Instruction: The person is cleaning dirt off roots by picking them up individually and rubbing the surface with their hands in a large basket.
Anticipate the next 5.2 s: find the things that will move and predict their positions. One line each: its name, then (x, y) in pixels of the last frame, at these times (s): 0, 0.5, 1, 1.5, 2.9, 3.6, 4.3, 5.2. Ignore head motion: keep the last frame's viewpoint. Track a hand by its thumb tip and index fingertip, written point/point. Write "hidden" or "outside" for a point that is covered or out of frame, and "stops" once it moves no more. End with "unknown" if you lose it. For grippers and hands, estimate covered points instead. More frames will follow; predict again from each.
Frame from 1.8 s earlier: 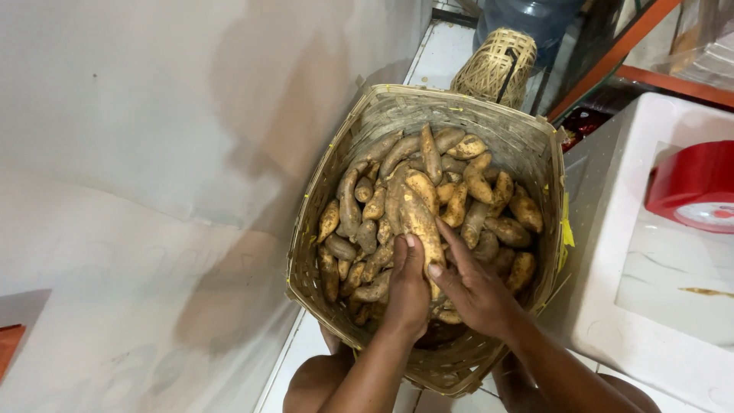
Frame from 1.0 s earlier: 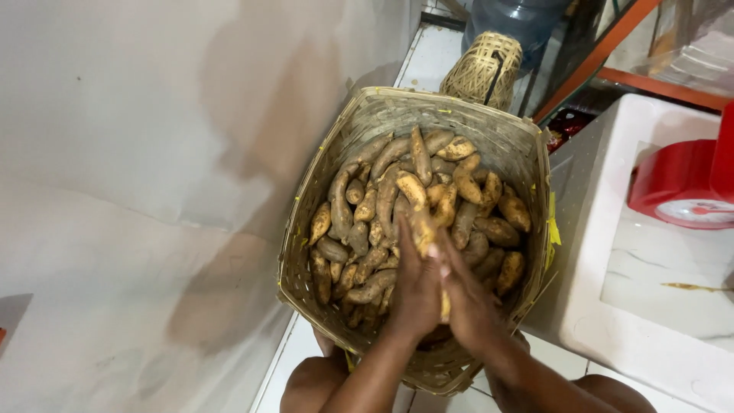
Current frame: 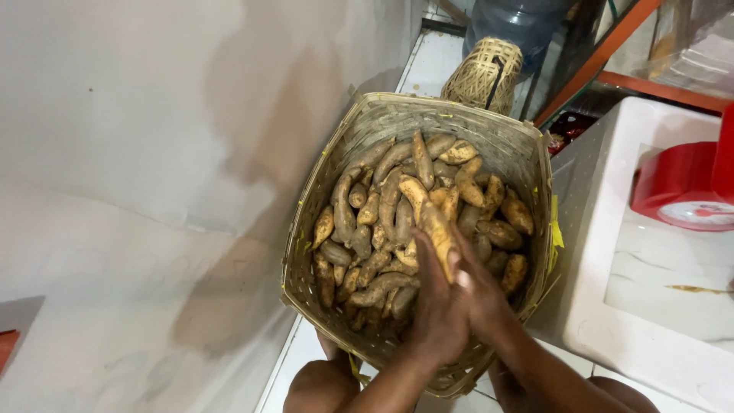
long yellow sweet potato with dirt patches: (440, 241) (463, 235) (443, 266) (446, 246) (434, 282) (454, 245) (441, 255) (442, 242)
left hand: (454, 264)/(418, 227) (502, 306)/(458, 245) (426, 250)/(391, 211) (446, 258)/(411, 220) (410, 245)/(394, 214) (470, 275)/(431, 228) (435, 249)/(415, 216) (421, 242)/(427, 220)
right hand: (446, 269)/(443, 231) (473, 250)/(482, 229) (461, 266)/(433, 276) (454, 300)/(457, 253) (446, 274)/(426, 244) (453, 295)/(472, 240) (458, 255)/(449, 221) (438, 287)/(458, 224)

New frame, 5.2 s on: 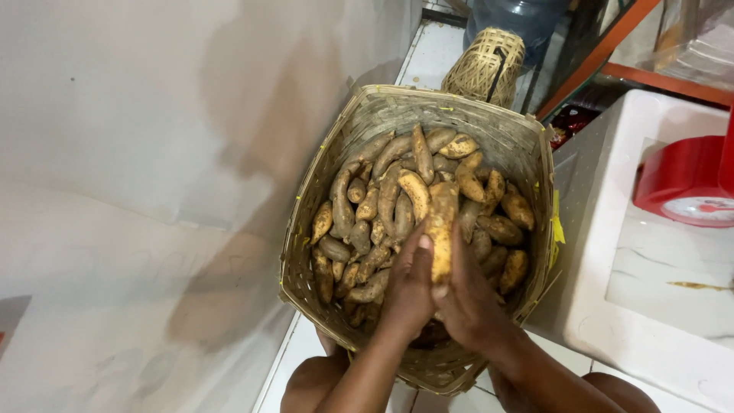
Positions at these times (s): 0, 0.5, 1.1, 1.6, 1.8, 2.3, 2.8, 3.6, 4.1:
long yellow sweet potato with dirt patches: (442, 239) (437, 237) (458, 254) (459, 258) (476, 264) (474, 260) (467, 255) (463, 252) (439, 234)
left hand: (420, 239)/(426, 216) (417, 235)/(436, 222) (436, 240)/(445, 232) (440, 245)/(465, 238) (464, 259)/(468, 235) (473, 266)/(464, 234) (471, 272)/(454, 235) (473, 274)/(456, 250) (434, 253)/(426, 223)
right hand: (437, 285)/(458, 220) (433, 271)/(457, 213) (448, 256)/(464, 200) (456, 245)/(449, 239) (496, 208)/(454, 228) (508, 211)/(454, 229) (485, 215)/(455, 241) (471, 230)/(456, 252) (457, 242)/(434, 232)

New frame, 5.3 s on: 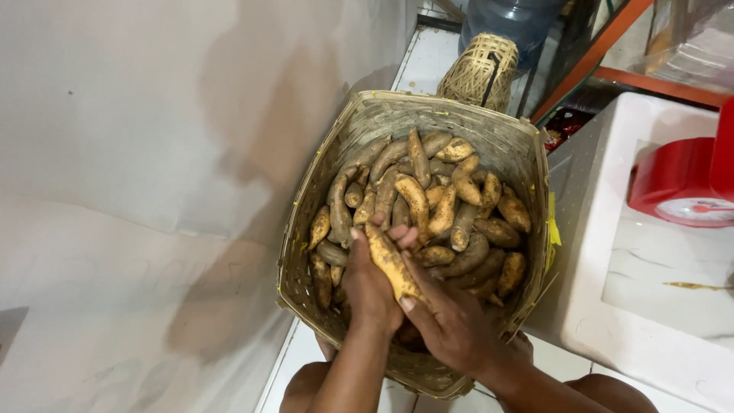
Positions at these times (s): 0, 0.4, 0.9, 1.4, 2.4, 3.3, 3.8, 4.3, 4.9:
long yellow sweet potato with dirt patches: (393, 267) (401, 264) (397, 277) (408, 282) (405, 273) (419, 257) (413, 272) (414, 262) (421, 248)
left hand: (353, 235)/(386, 218) (369, 236)/(384, 215) (357, 228)/(372, 205) (365, 233)/(388, 212) (358, 228)/(388, 203) (415, 232)/(409, 221) (383, 239)/(371, 211) (386, 234)/(379, 208) (404, 233)/(392, 205)
right hand: (410, 301)/(407, 258) (414, 299)/(413, 251) (408, 314)/(408, 267) (416, 313)/(417, 271) (416, 311)/(418, 273) (437, 291)/(437, 252) (426, 310)/(424, 278) (427, 298)/(425, 268) (432, 289)/(432, 265)

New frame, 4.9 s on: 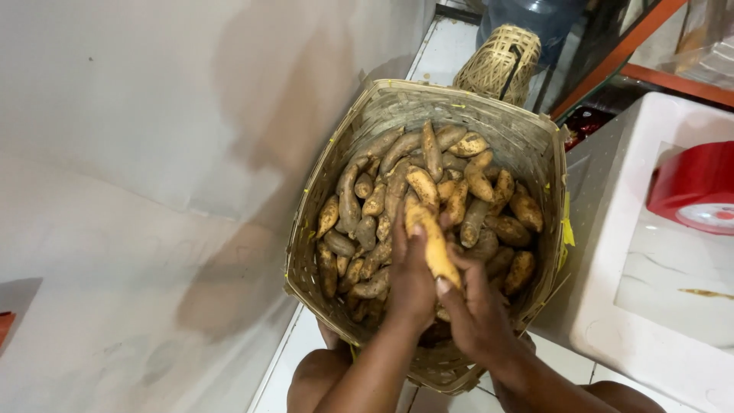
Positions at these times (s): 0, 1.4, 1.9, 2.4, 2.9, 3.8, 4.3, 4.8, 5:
long yellow sweet potato with dirt patches: (431, 242) (417, 263) (434, 235) (446, 240) (441, 243) (482, 276) (491, 270) (495, 266) (482, 249)
left hand: (416, 226)/(404, 197) (382, 217)/(415, 202) (419, 225)/(434, 224) (424, 232)/(421, 228) (418, 233)/(420, 229) (464, 253)/(472, 240) (477, 255)/(486, 247) (477, 255)/(483, 236) (476, 258)/(470, 246)
right hand: (442, 284)/(441, 260) (424, 306)/(432, 271) (441, 279)/(445, 248) (444, 285)/(462, 222) (435, 290)/(451, 236) (521, 213)/(468, 238) (526, 212)/(479, 238) (530, 210)/(486, 234) (501, 225)/(471, 226)

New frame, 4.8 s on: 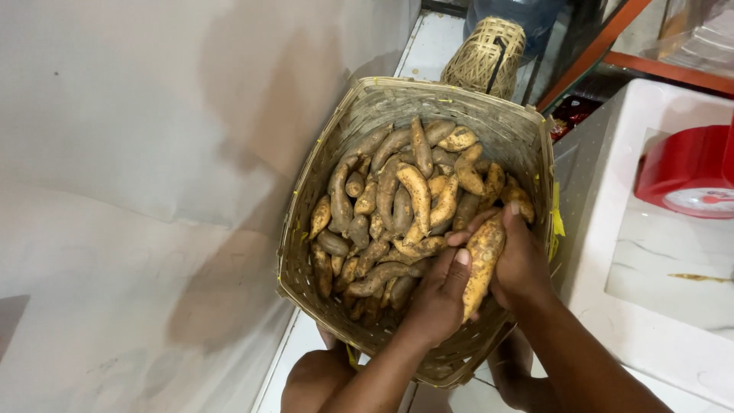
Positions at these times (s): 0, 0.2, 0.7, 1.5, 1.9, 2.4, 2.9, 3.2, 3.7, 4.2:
long yellow sweet potato with dirt patches: (482, 260) (469, 245) (474, 246) (470, 245) (471, 248) (476, 251) (407, 221) (412, 222) (428, 227) (407, 256)
left hand: (463, 251)/(470, 231) (462, 253)/(458, 241) (473, 268)/(459, 248) (477, 270)/(452, 237) (476, 273)/(454, 252) (478, 278)/(456, 250) (395, 237)/(410, 233) (403, 230)/(416, 217) (425, 236)/(428, 219) (376, 237)/(398, 208)
right hand: (514, 203)/(472, 229) (486, 220)/(457, 222) (494, 212)/(459, 230) (468, 233)/(457, 225) (475, 223)/(461, 219) (503, 205)/(483, 227) (430, 258)/(422, 232) (433, 257)/(425, 239) (442, 253)/(429, 242) (416, 297)/(416, 281)

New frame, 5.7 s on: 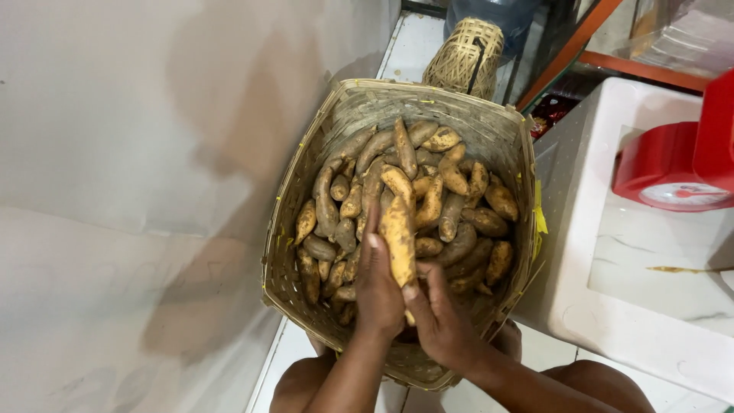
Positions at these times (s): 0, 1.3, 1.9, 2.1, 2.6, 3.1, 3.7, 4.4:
long yellow sweet potato with dirt patches: (399, 249) (389, 267) (411, 226) (384, 262) (407, 231) (411, 220) (391, 243) (415, 229)
left hand: (374, 239)/(376, 201) (353, 225)/(351, 204) (408, 237)/(412, 222) (345, 220)/(368, 201) (397, 235)/(412, 221) (391, 237)/(409, 223) (362, 231)/(398, 211) (373, 235)/(423, 219)
right hand: (407, 289)/(402, 276) (407, 285)/(396, 286) (427, 255)/(412, 248) (397, 288)/(391, 282) (422, 259)/(410, 251) (424, 248)/(417, 234) (404, 280)/(399, 258) (431, 258)/(420, 243)

